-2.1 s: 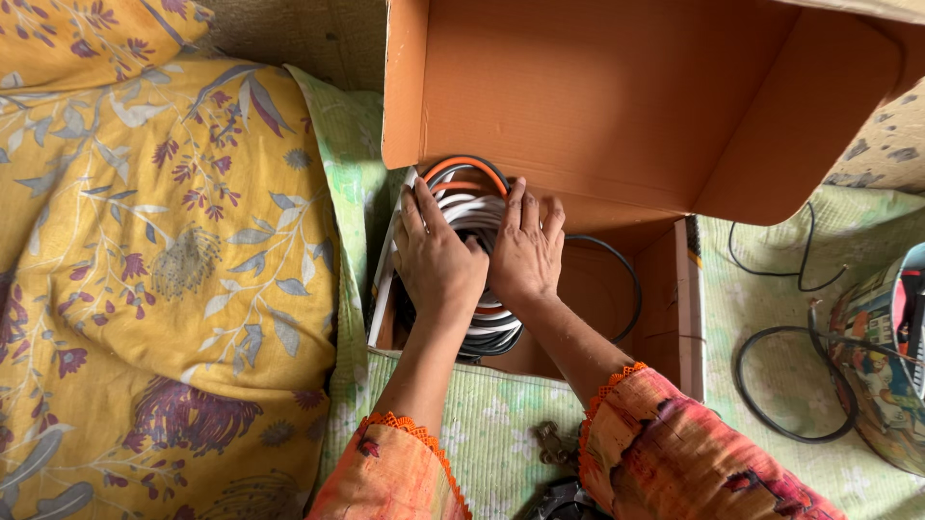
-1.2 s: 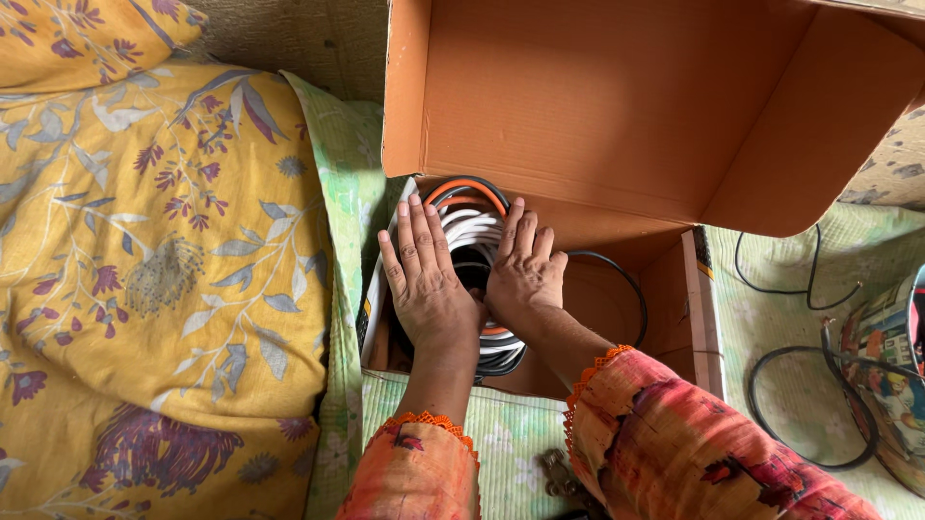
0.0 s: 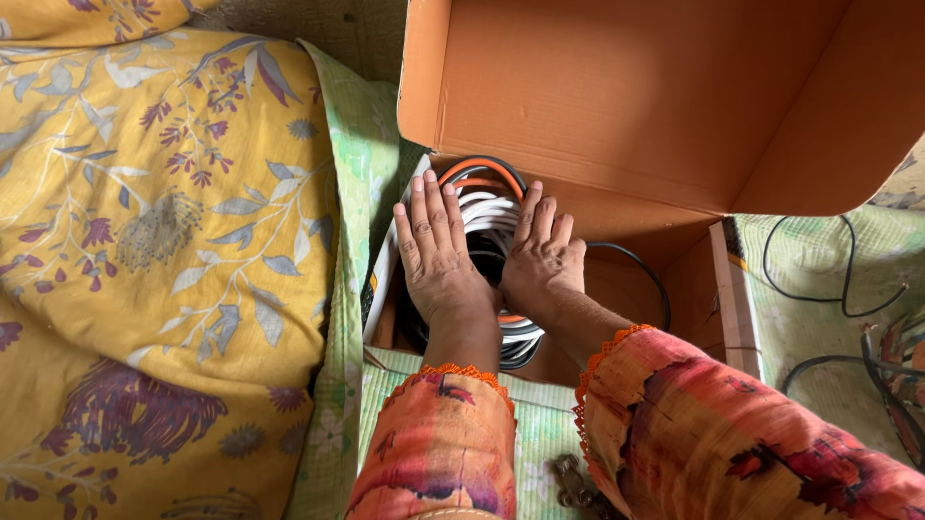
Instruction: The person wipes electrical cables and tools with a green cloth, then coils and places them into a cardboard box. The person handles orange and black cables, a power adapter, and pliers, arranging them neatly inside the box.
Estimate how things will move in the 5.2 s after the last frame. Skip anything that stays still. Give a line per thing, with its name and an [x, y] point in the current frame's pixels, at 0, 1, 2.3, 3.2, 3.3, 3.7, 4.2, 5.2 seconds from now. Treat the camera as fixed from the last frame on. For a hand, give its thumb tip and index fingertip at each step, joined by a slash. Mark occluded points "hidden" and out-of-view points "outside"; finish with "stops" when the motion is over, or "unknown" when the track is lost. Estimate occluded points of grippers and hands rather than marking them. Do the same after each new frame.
left hand: [472, 269]/[442, 181] [465, 265]/[444, 185] [616, 401]/[573, 285] outside outside [705, 484]/[690, 440] outside/[762, 496] outside
right hand: [488, 300]/[544, 189] [492, 297]/[543, 190] [741, 475]/[724, 400] outside outside outside [834, 496]/[812, 453] outside

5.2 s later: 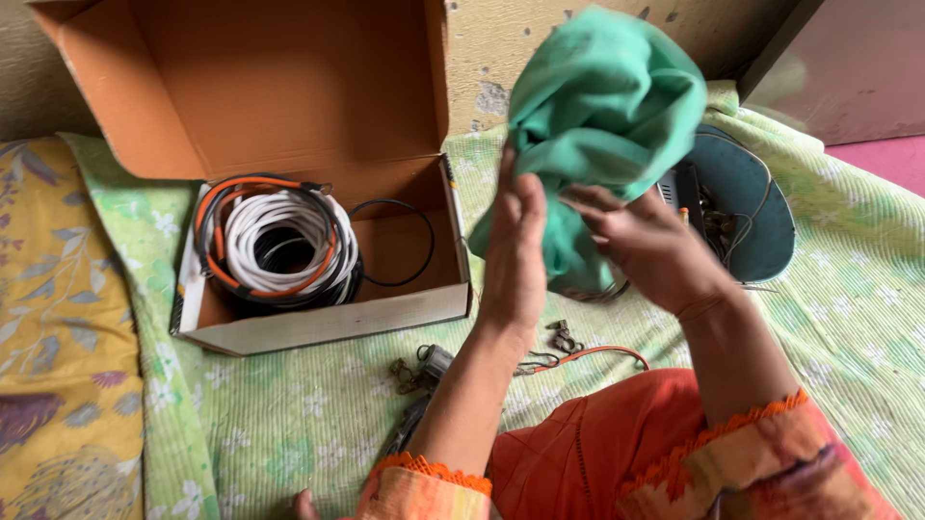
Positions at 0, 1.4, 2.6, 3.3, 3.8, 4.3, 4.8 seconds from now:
green cloth: [596, 133] [641, 191] [551, 297] [559, 286] [546, 305] [547, 301] [541, 325]
short black wire: hidden [502, 311] [485, 254] [516, 278] [489, 273] [491, 279] [472, 260]
left hand: [527, 184]/[514, 142] [530, 351]/[534, 337] [510, 234]/[512, 241] [488, 235]/[492, 241] [503, 264]/[509, 261] [476, 243]/[480, 248] [496, 246]/[497, 251]
right hand: [617, 200]/[582, 170] [682, 154]/[695, 126] [514, 279]/[516, 224] [552, 253]/[559, 210] [506, 288]/[488, 232] [549, 277]/[536, 232] [522, 304]/[513, 257]

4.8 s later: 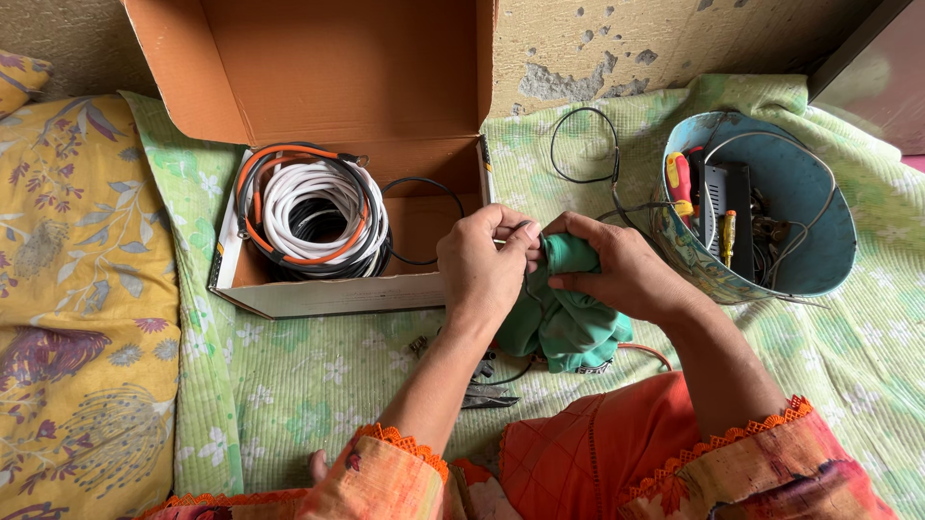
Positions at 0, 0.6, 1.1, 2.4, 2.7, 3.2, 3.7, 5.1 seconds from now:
green cloth: [568, 311] [585, 272] [583, 292] [542, 306] [577, 278] [579, 289] [540, 305] [574, 275]
short black wire: [506, 237] [505, 270] [521, 285] [499, 248] [476, 240] [442, 228] [490, 251] [424, 216]
left hand: [532, 226]/[532, 230] [479, 244]/[488, 247] [487, 256]/[497, 258] [483, 207]/[483, 222] [496, 242]/[481, 251] [397, 217]/[402, 232] [470, 251]/[476, 253] [393, 230]/[389, 227]
right hand: [551, 287]/[548, 238] [606, 232]/[612, 193] [595, 249]/[590, 215] [553, 311]/[539, 262] [578, 247]/[569, 209] [563, 256]/[560, 221] [533, 268]/[509, 246] [612, 203]/[628, 195]

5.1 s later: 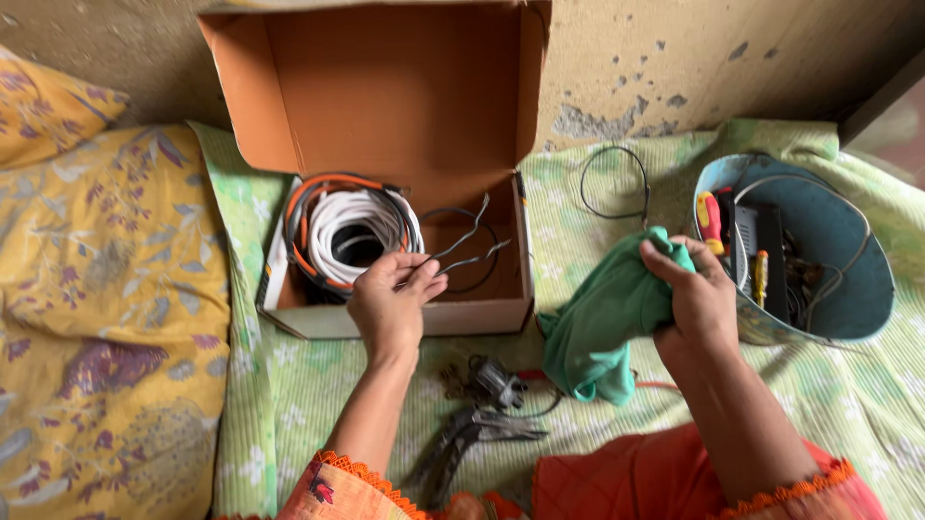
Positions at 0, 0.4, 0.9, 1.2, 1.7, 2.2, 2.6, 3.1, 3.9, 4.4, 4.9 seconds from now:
green cloth: [610, 315] [594, 294] [583, 292] [577, 290] [583, 297] [702, 255] [736, 260] [740, 261] [709, 259] [558, 314] [566, 322]
short black wire: [462, 248] [446, 271] [452, 292] [451, 303] [456, 302] hidden hidden hidden hidden hidden hidden
short orange cable: [653, 384] [653, 384] [653, 384] [653, 384] [653, 384] [653, 384] [653, 384] [674, 375] [588, 251] [503, 295] [523, 285]
left hand: [433, 261]/[429, 258] [425, 263]/[427, 261] [418, 286]/[422, 296] [418, 287]/[421, 294] [418, 277]/[426, 279] [481, 252]/[488, 245] [602, 391]/[599, 391] [604, 366]/[600, 366] [564, 265]/[563, 249] [514, 301]/[511, 284] [513, 293]/[513, 278]
right hand: [651, 247]/[666, 240] [623, 235]/[636, 227] [604, 237]/[613, 227] [605, 237]/[615, 226] [603, 248]/[605, 214] [804, 206]/[804, 186] [816, 205]/[816, 196] [802, 213]/[846, 169] [761, 206]/[775, 185] [537, 316]/[524, 267] [570, 293]/[566, 260]

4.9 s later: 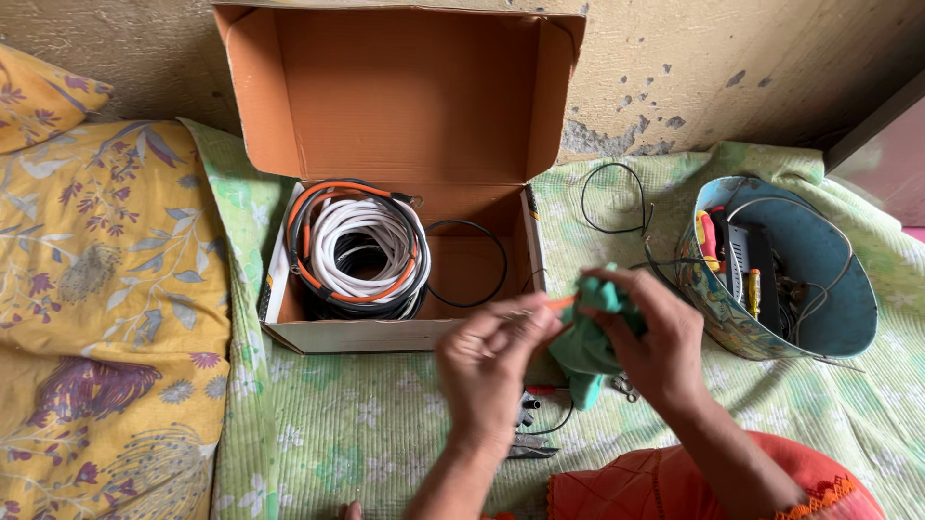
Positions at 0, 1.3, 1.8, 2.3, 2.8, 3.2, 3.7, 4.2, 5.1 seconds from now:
green cloth: [590, 339] [572, 389] [579, 398] [577, 409] [569, 397] [597, 379] [564, 344] [573, 336] [565, 333]
short orange cable: [558, 303] [512, 327] [515, 326] [514, 344] [516, 320] [556, 319] [536, 272] [551, 253] [523, 232]
left hand: [544, 310]/[542, 295] [502, 329]/[506, 322] [508, 320]/[511, 317] [512, 338]/[524, 327] [520, 308]/[523, 301] [553, 308]/[560, 298] [519, 293]/[530, 278] [517, 294]/[532, 272] [466, 293]/[479, 275]
right hand: [592, 310]/[591, 278] [559, 316]/[542, 285] [552, 328]/[547, 294] [556, 343]/[542, 309] [552, 322]/[537, 287] [582, 318]/[561, 283] [562, 269]/[555, 237] [569, 265]/[580, 239] [566, 274]/[576, 242]

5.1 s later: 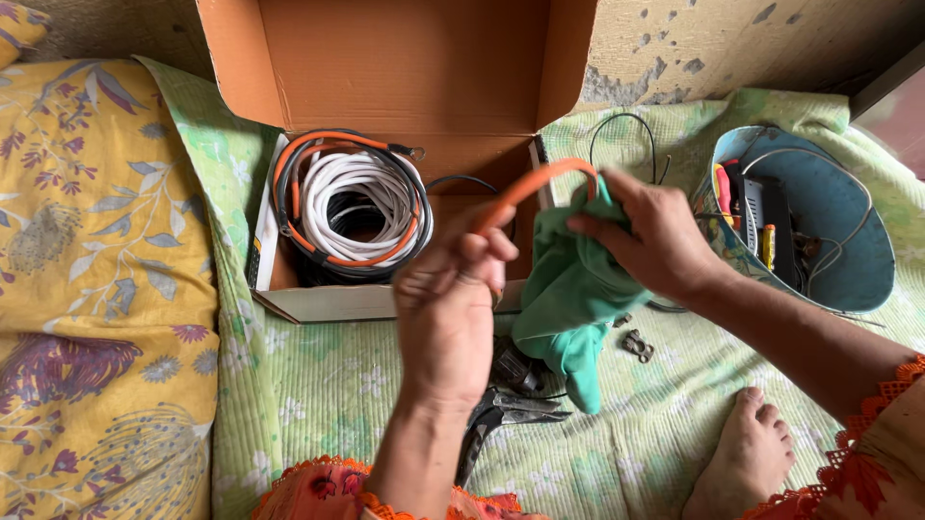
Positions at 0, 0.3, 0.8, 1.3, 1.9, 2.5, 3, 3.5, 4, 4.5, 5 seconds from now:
green cloth: [578, 292] [601, 284] [633, 232] [593, 253] [576, 280] [584, 308] [583, 304] [633, 239] [611, 272] [616, 251] [581, 325]
short orange cable: [542, 175] [572, 184] [555, 203] [542, 217] [552, 232] [561, 253] [564, 245] [535, 239] [596, 255] [460, 198] [444, 201]
left hand: [479, 246]/[493, 225] [515, 239]/[538, 234] [509, 237]/[539, 249] [518, 242]/[544, 260] [537, 250]/[559, 251] [545, 268]/[563, 270] [542, 259]/[564, 267] [510, 252]/[530, 262] [582, 287]/[593, 283] [444, 221]/[477, 206] [465, 226]/[469, 185]
right hand: [579, 228]/[590, 192] [620, 202]/[636, 180] [645, 150]/[640, 159] [616, 192]/[601, 134] [584, 237]/[570, 192] [576, 258]/[555, 221] [600, 256]/[570, 218] [684, 168]/[664, 148] [613, 200]/[604, 202] [637, 203]/[629, 208] [611, 345]/[589, 314]

